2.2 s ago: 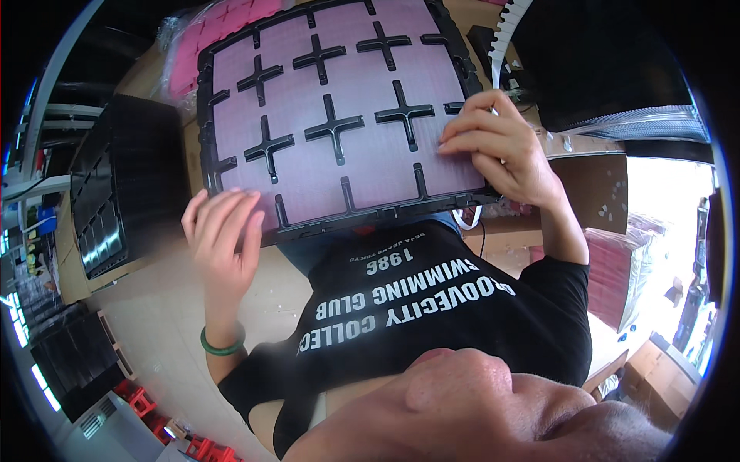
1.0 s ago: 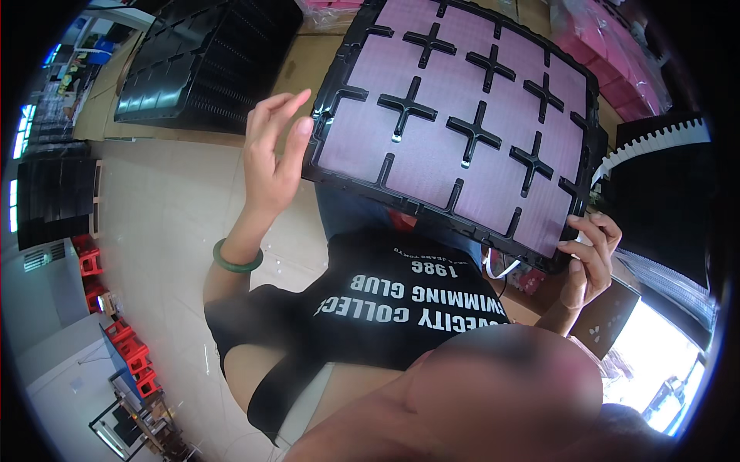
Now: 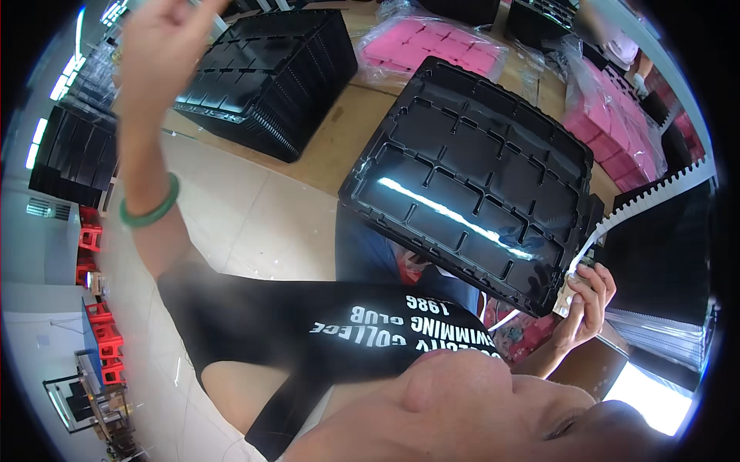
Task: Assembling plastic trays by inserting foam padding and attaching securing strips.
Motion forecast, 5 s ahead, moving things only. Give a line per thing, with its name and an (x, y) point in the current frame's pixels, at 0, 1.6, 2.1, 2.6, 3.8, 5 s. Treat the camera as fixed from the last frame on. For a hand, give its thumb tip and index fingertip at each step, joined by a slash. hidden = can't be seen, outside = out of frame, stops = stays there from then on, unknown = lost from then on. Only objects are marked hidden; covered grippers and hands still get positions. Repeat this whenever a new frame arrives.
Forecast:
clear plastic cup of tea: hidden outside hidden outside (311, 264) outside
left hand: outside (267, 97)/(267, 86) (284, 87)/(286, 74) (279, 88)/(280, 75) (277, 82)/(279, 74) (272, 85)/(272, 76)
right hand: (577, 292)/(572, 283) outside outside outside (363, 276)/(238, 192) outside

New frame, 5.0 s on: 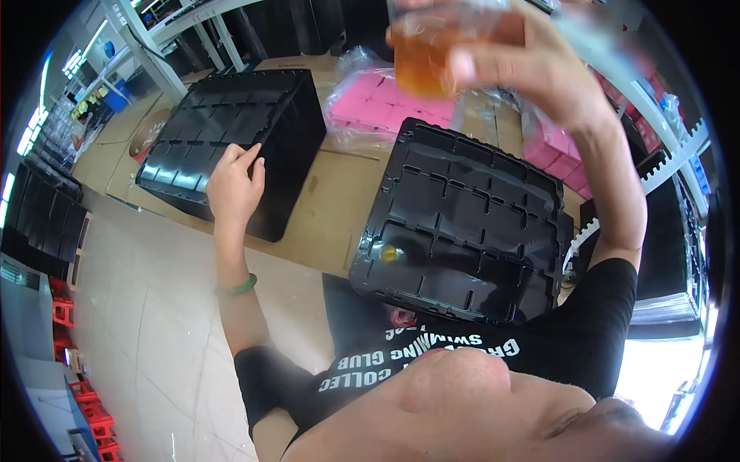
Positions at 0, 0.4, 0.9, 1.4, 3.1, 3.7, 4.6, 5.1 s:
long white strip of adhesive tabs: (661, 173) (661, 173) (661, 173) (661, 173) (605, 321) (612, 340) (608, 344) (609, 335)
small white adhesive tab: hidden hidden hidden hidden hidden (543, 321) (526, 310) (527, 310)
left hand: (260, 161)/(259, 150) (262, 167)/(259, 155) (272, 159)/(268, 145) (264, 165)/(261, 152) (515, 372)/(516, 376) (502, 387)/(500, 388) (491, 383)/(487, 385) (490, 382)/(486, 382)
right hand: (441, 63)/(400, 16) outside outside (502, 57)/(502, 22) (522, 366)/(519, 352) (552, 322)/(555, 320) (533, 307)/(536, 304) (535, 311)/(538, 307)

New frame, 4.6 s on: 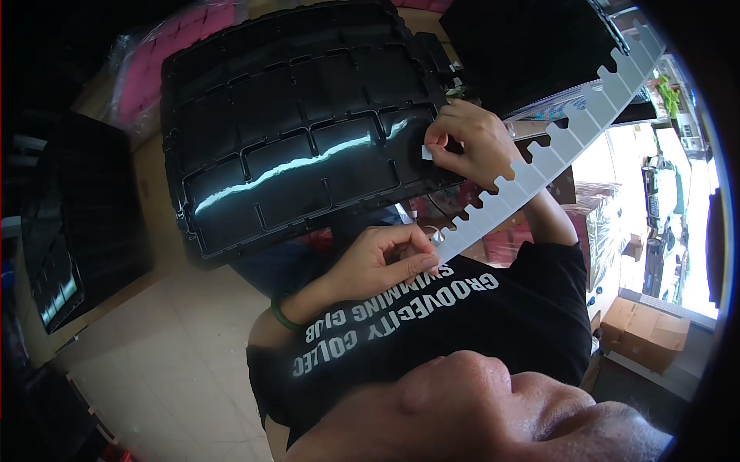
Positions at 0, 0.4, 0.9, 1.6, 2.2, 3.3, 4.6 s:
long white strip of adhesive tabs: (561, 154) (559, 144) (541, 127) (535, 118) (547, 114) (550, 111) (540, 100)
small white adhesive tab: (427, 152) (428, 152) (514, 177) hidden hidden hidden hidden
small white adhesive tab: hidden hidden hidden hidden (367, 16) (396, 15) (353, 5)
left hand: (433, 262)/(431, 265) (432, 261)/(429, 261) (425, 247)/(427, 245) (412, 244)/(418, 244) stops
right hand: (432, 146)/(434, 140) (439, 148)/(440, 141) (508, 173)/(509, 163) (462, 159)/(448, 146) (369, 10)/(374, 8) (402, 11)/(405, 11) (374, 11)/(378, 11)

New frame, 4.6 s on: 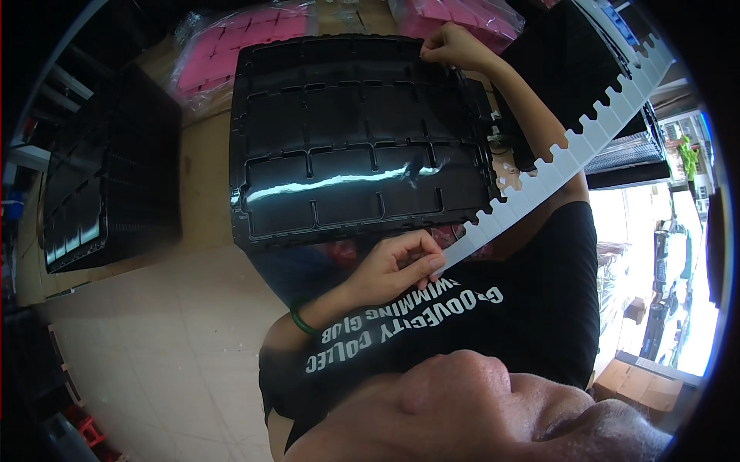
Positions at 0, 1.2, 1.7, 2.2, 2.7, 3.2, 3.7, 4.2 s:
long white strip of adhesive tabs: (572, 156) (563, 156) (552, 138) (564, 140) (564, 141) (552, 145) (544, 132) (572, 146)
small white adhesive tab: hidden hidden (294, 51) (306, 47) (348, 47) hidden hidden hidden
small white adhesive tab: hidden hidden hidden hidden hidden hidden (423, 205) (296, 188)
left hand: (444, 264)/(443, 267) (408, 269)/(409, 274) (386, 271)/(386, 272) (388, 261)/(391, 263) (391, 266)/(392, 267) (399, 265)/(401, 266) (378, 280)/(383, 279) (386, 293)/(388, 295)
right hand: (440, 53)/(444, 54) (454, 238)/(446, 228) (296, 42)/(299, 37) (304, 44)/(306, 38) (357, 43)/(356, 42) (517, 223)/(508, 202) (433, 206)/(424, 199) (301, 179)/(302, 170)

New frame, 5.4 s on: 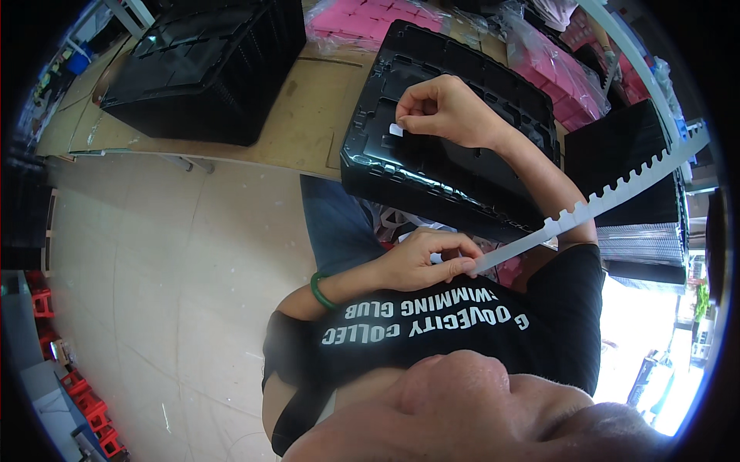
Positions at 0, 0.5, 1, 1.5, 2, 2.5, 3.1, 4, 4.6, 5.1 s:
long white strip of adhesive tabs: (607, 200) (609, 116) stops
small white adhesive tab: (395, 129) (575, 257) hidden hidden hidden hidden hidden hidden hidden hidden
pink slotted foam sheet: (370, 18) (370, 18) (370, 18) (362, 11) (421, 1) (453, 15) (451, 17) (479, 93) (476, 114) (473, 115)
left hand: (469, 272)/(479, 263) (334, 25)/(342, 17) (354, 25)/(362, 21) (324, 3)/outside outside outside (511, 6)/outside (390, 87)/(410, 81) (368, 122)/(395, 112) (362, 138)/(393, 124)
right hand: (406, 125)/(406, 123) (576, 253)/(577, 253) (539, 287)/(539, 283) (548, 265)/(549, 260) (568, 111)/(571, 85) (450, 27)/(503, 2) (468, 16)/(503, 9) (544, 177)/(541, 163) (544, 211)/(544, 196) (546, 213)/(543, 197)

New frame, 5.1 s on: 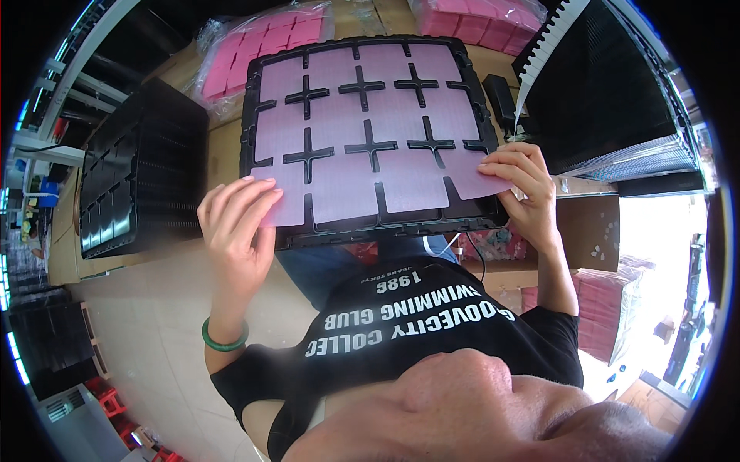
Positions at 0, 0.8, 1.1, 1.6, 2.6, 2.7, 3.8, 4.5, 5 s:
pink slotted foam sheet: (365, 119) (365, 123) (365, 123) (366, 121) (371, 119) (372, 118) (353, 128) (371, 121) (373, 120)
left hand: (257, 217)/(273, 194) (319, 248)/(341, 226) (284, 239)/(295, 209) (261, 131)/(279, 110) (282, 73)/(270, 51) (276, 73)/(263, 52) (302, 268)/(288, 221) (266, 264)/(274, 226) (274, 288)/(274, 234)
right hand: (500, 184)/(486, 170) (490, 197)/(475, 194) (495, 194)/(481, 195) (491, 92)/(468, 87) (444, 51)/(437, 34) (450, 49)/(445, 32) (530, 218)/(484, 169) (547, 216)/(486, 164) (539, 218)/(479, 172)

